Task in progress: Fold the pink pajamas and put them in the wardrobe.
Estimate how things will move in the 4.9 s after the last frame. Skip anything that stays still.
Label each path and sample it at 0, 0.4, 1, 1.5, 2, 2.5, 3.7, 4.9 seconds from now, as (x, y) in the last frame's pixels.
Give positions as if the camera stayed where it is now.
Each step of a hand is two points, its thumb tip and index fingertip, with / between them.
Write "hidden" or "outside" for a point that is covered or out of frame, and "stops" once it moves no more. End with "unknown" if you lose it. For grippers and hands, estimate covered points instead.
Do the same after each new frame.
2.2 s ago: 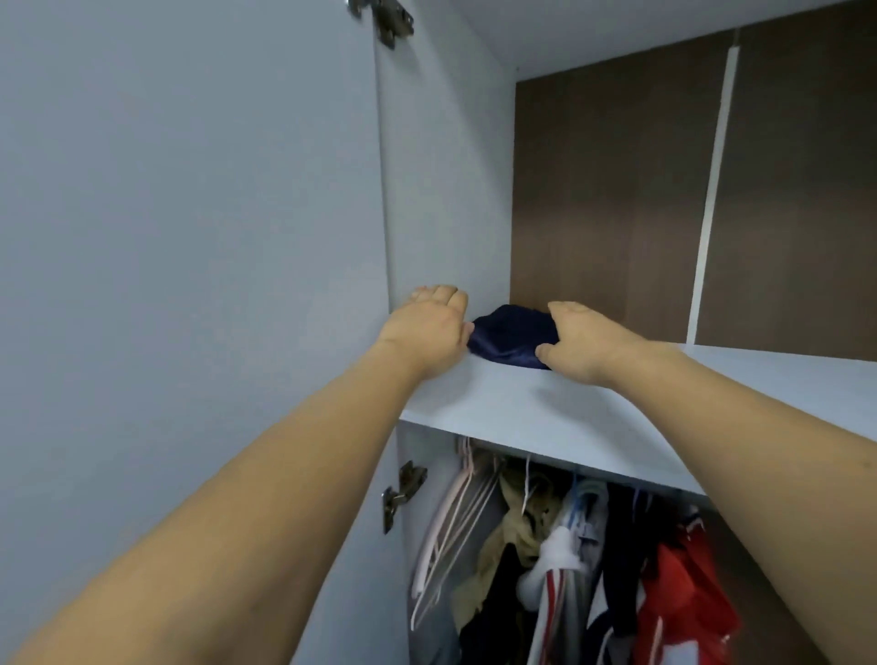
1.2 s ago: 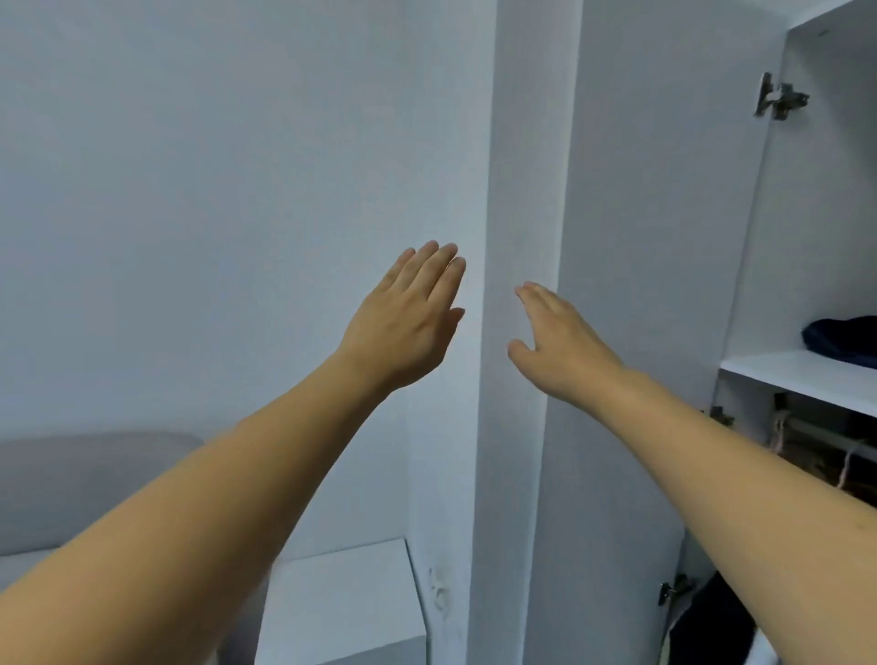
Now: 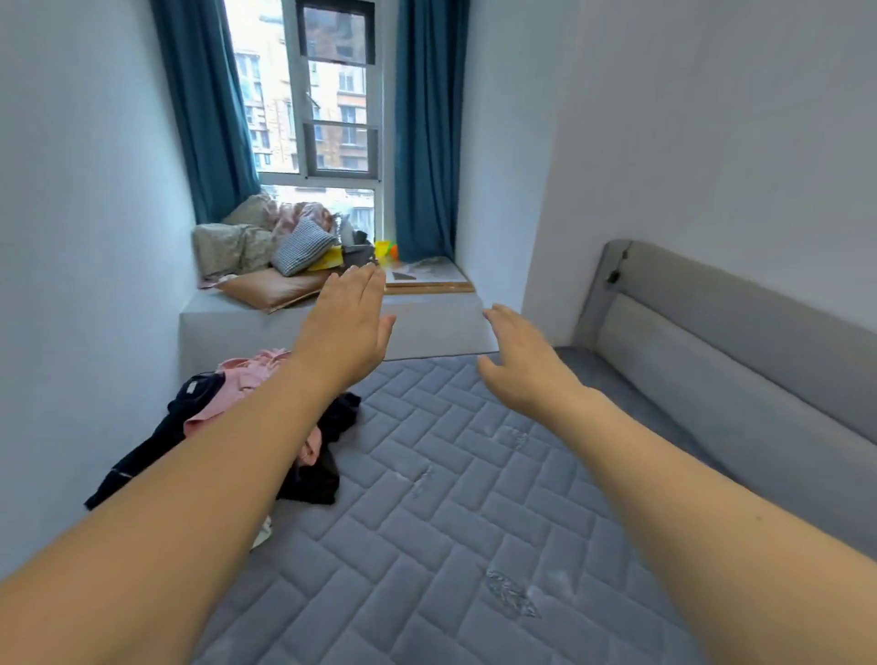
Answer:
pink pajama shirt: (244, 383) (244, 383) (244, 383) (257, 425) (261, 450) (270, 484) (295, 577) (287, 605)
left hand: (389, 313)/(374, 267) (195, 437)/(187, 416) (277, 480)/(256, 465) (276, 500)/(265, 480) (274, 496)/(269, 481) (272, 589)/(279, 581) outside/(279, 641) (275, 657)/(278, 649)
right hand: (483, 351)/(489, 306) (282, 428)/(287, 411) (299, 449)/(300, 440) (299, 464)/(304, 456) (306, 473)/(308, 469) (347, 574)/(352, 579) (371, 636)/(388, 618) (360, 637)/(356, 631)

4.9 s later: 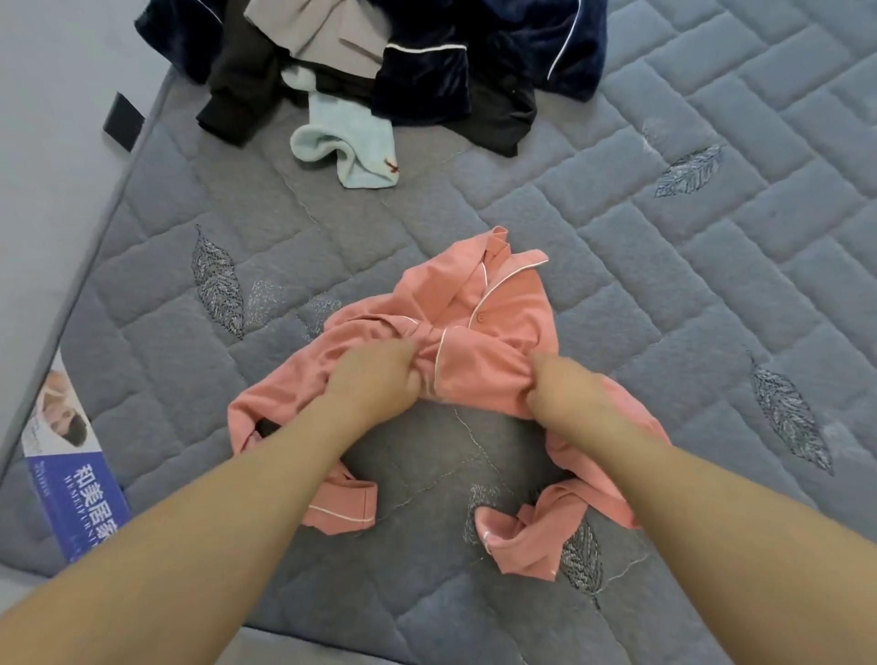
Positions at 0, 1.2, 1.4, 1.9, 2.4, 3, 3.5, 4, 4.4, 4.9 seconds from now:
pink pajama shirt: (463, 359) hidden hidden hidden hidden hidden hidden outside outside (868, 379)
right hand: (542, 386)/(534, 371) (278, 149)/(173, 55) unknown

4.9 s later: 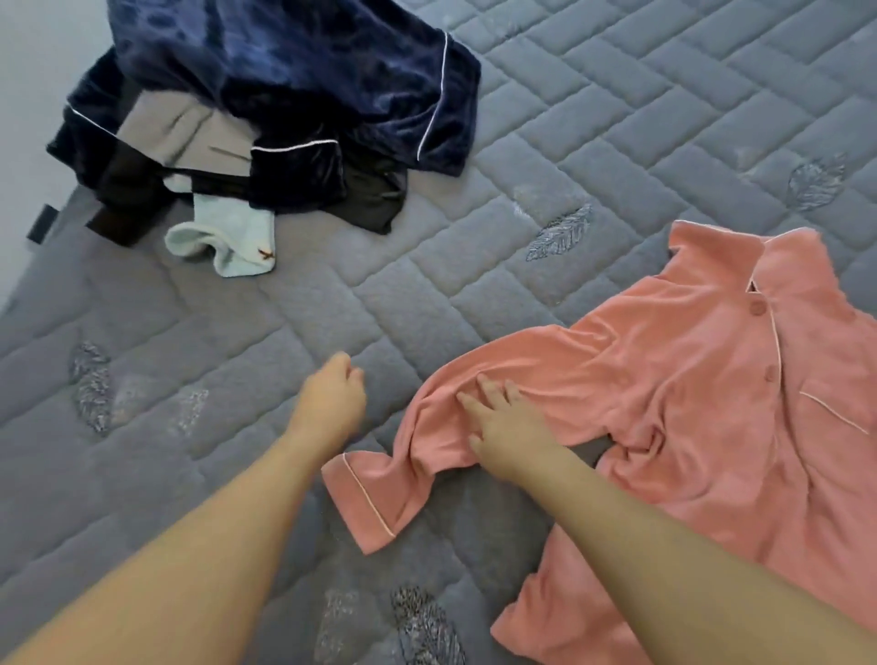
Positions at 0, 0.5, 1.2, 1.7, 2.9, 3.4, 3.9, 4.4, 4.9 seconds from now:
pink pajama shirt: (733, 446) (732, 474) (701, 467) (696, 499) (681, 512) (782, 388) (733, 407) (697, 427) (692, 420)
left hand: (352, 369)/(345, 386) (355, 443)/(352, 456) (611, 532)/(560, 518) (485, 521)/(449, 500) (864, 453)/(838, 432) outside outside (693, 276)/(664, 242) (674, 262)/(658, 262)
right hand: (470, 435)/(461, 385) (477, 477)/(464, 415) (860, 635)/outside outside outside outside outside (822, 300)/(847, 293) (789, 280)/(793, 292)

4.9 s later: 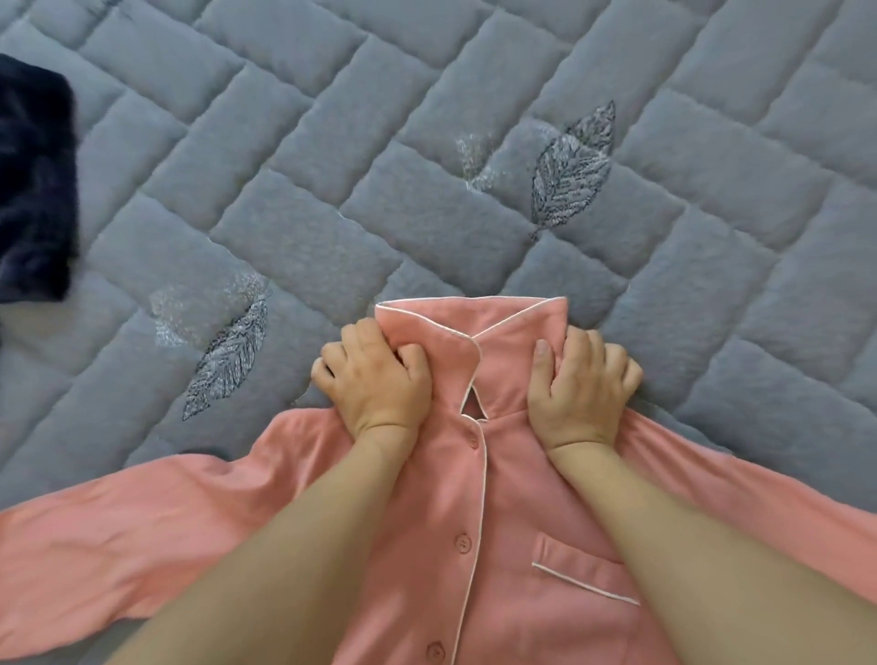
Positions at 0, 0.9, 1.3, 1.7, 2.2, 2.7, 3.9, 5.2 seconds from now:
pink pajama shirt: (480, 535) (465, 654) outside outside outside outside outside outside
left hand: (397, 352)/(382, 351) (383, 514)/(378, 487) (96, 613)/(72, 608) outside (303, 521)/(305, 451) (633, 612)/(685, 568) outside (281, 570)/(297, 546)
right hand: (547, 344)/(565, 349) (582, 568)/(561, 516) (299, 560)/(325, 482) (297, 541)/(337, 470) (693, 545)/(655, 550) (771, 535)/(706, 531) outside (507, 625)/(522, 560)

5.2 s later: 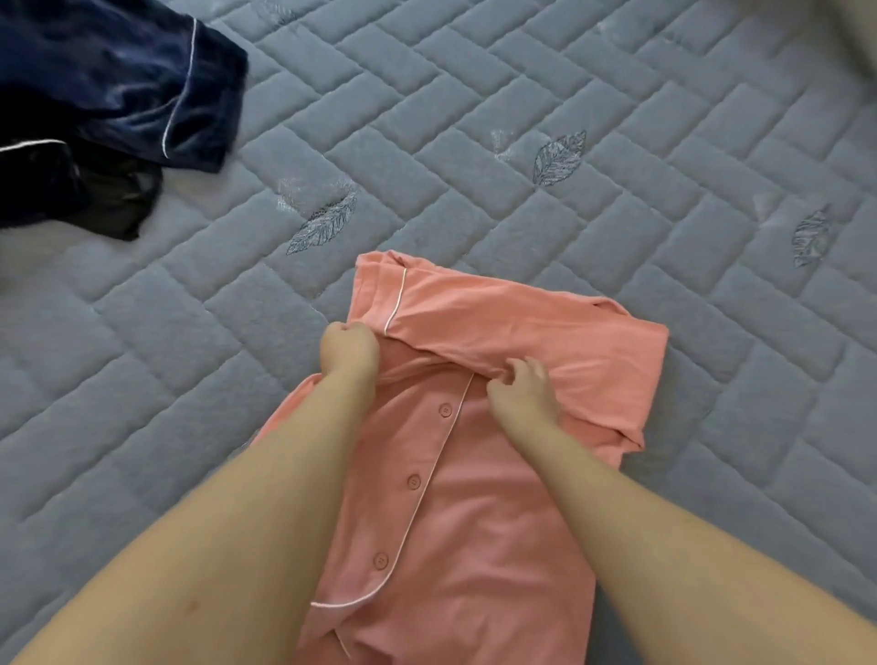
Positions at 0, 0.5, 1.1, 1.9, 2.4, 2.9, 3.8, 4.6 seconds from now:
pink pajama shirt: (473, 452) (449, 480) (487, 459) (491, 372) (494, 374) (451, 376) (448, 371) (365, 320)
left hand: (353, 334)/(358, 337) (311, 533)/(244, 529) (332, 425)/(344, 437) (373, 308)/(333, 306) (349, 334)/(325, 356) (324, 386)/(334, 388) (295, 323)/(291, 327) (376, 459)/(388, 425)
right hand: (496, 380)/(507, 360) (506, 509)/(603, 555) (593, 529)/(582, 532) (623, 388)/(635, 397) (634, 428)/(666, 415) (390, 289)/(410, 257) (395, 260)/(393, 254) (546, 328)/(528, 323)

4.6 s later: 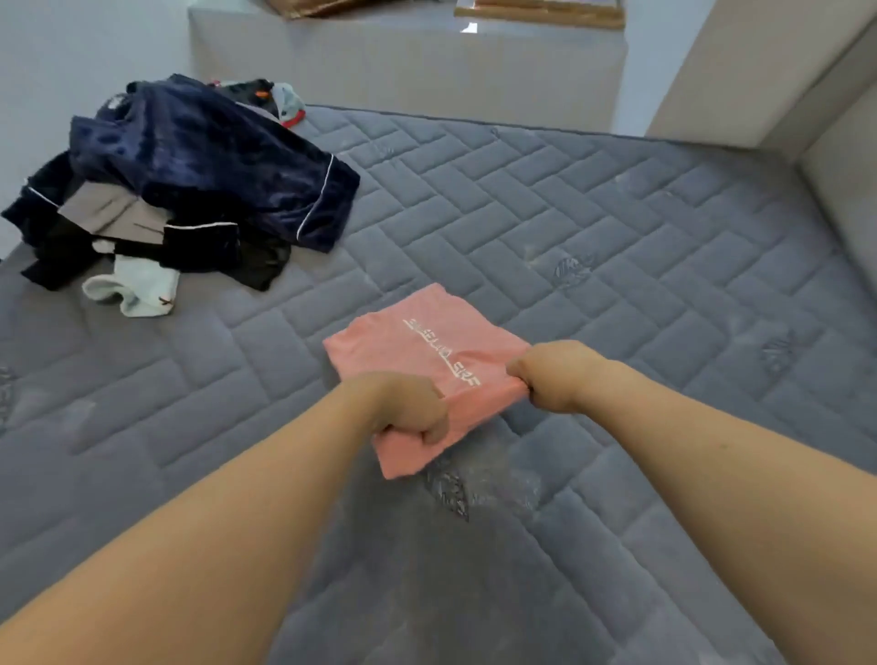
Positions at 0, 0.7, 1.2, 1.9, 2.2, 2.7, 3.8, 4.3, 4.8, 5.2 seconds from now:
pink pajama shirt: (428, 367) (437, 452) (474, 448) hidden hidden hidden hidden hidden hidden hidden
left hand: (426, 441)/(432, 430) (381, 415)/(378, 401) (436, 438)/(435, 438) unknown
right hand: (533, 388)/(523, 385) (466, 389)/(455, 370) (527, 432)/(525, 421) unknown

